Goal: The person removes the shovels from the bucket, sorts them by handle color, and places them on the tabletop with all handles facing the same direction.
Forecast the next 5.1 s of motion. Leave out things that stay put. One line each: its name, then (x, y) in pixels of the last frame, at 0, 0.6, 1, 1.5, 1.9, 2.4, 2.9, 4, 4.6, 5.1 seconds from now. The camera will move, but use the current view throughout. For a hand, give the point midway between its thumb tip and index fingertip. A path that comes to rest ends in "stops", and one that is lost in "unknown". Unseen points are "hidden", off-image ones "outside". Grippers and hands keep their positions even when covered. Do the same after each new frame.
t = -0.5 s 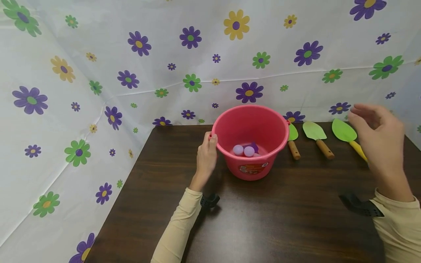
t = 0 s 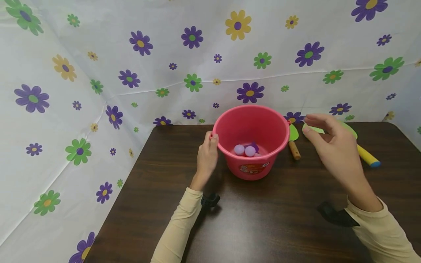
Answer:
purple shovel with pink handle: (251, 150) (251, 150) (251, 150) (250, 151) (247, 150) (247, 148) (247, 146) (254, 145) (258, 136) (271, 133)
right hand: (307, 121) (265, 141) (248, 152) (242, 155) (239, 155) (241, 157) (242, 152) (254, 142) (268, 130) (282, 126)

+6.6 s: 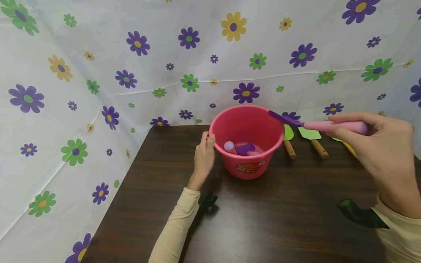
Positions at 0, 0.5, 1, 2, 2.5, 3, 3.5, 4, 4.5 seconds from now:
purple shovel with pink handle: (316, 126) (327, 131) (333, 139) (335, 158) (330, 164) (329, 169) (326, 177) (321, 185) (319, 186)
right hand: (334, 122) (349, 125) (349, 136) (352, 158) (346, 164) (344, 172) (340, 181) (333, 191) (328, 191)

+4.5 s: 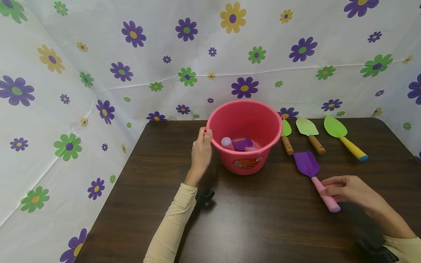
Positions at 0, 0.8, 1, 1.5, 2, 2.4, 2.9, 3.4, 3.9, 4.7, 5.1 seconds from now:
right hand: (325, 187) (323, 187) (325, 184) (329, 170) (321, 157) (314, 148) (305, 142) (287, 133) (269, 128) (247, 126) (239, 129)

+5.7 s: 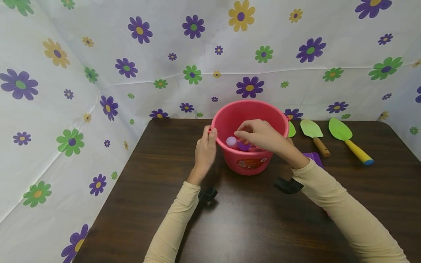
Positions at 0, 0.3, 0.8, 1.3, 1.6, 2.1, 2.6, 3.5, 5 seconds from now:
purple shovel with pink handle: (232, 144) (232, 144) (232, 144) (233, 144) (234, 144) (233, 143) (230, 143) (238, 134) (249, 125)
right hand: (237, 136) (231, 138) (233, 143) (233, 143) (231, 143) (229, 140) (230, 139) (239, 129) (255, 126)

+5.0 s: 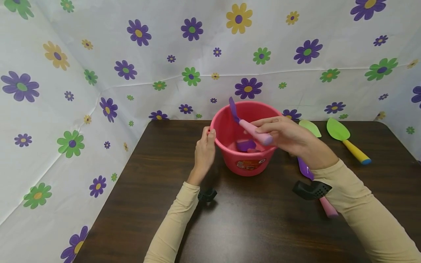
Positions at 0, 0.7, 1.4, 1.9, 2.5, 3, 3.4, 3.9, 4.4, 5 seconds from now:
purple shovel with pink handle: (247, 126) (258, 116) (277, 109) (291, 109) (305, 111) (308, 118) (318, 122) (329, 127) (334, 133) (336, 139)
right hand: (253, 126) (265, 119) (284, 111) (302, 108) (315, 112) (324, 118) unknown

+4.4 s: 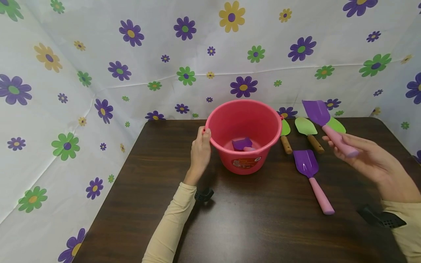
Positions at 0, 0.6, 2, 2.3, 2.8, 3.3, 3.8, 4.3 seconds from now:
purple shovel with pink handle: (328, 131) (330, 136) (345, 156) (346, 159) (349, 164) (352, 172) (353, 175) (354, 179)
right hand: (342, 134) (345, 140) (359, 160) (359, 164) (362, 168) (367, 175) (369, 180) (370, 184)

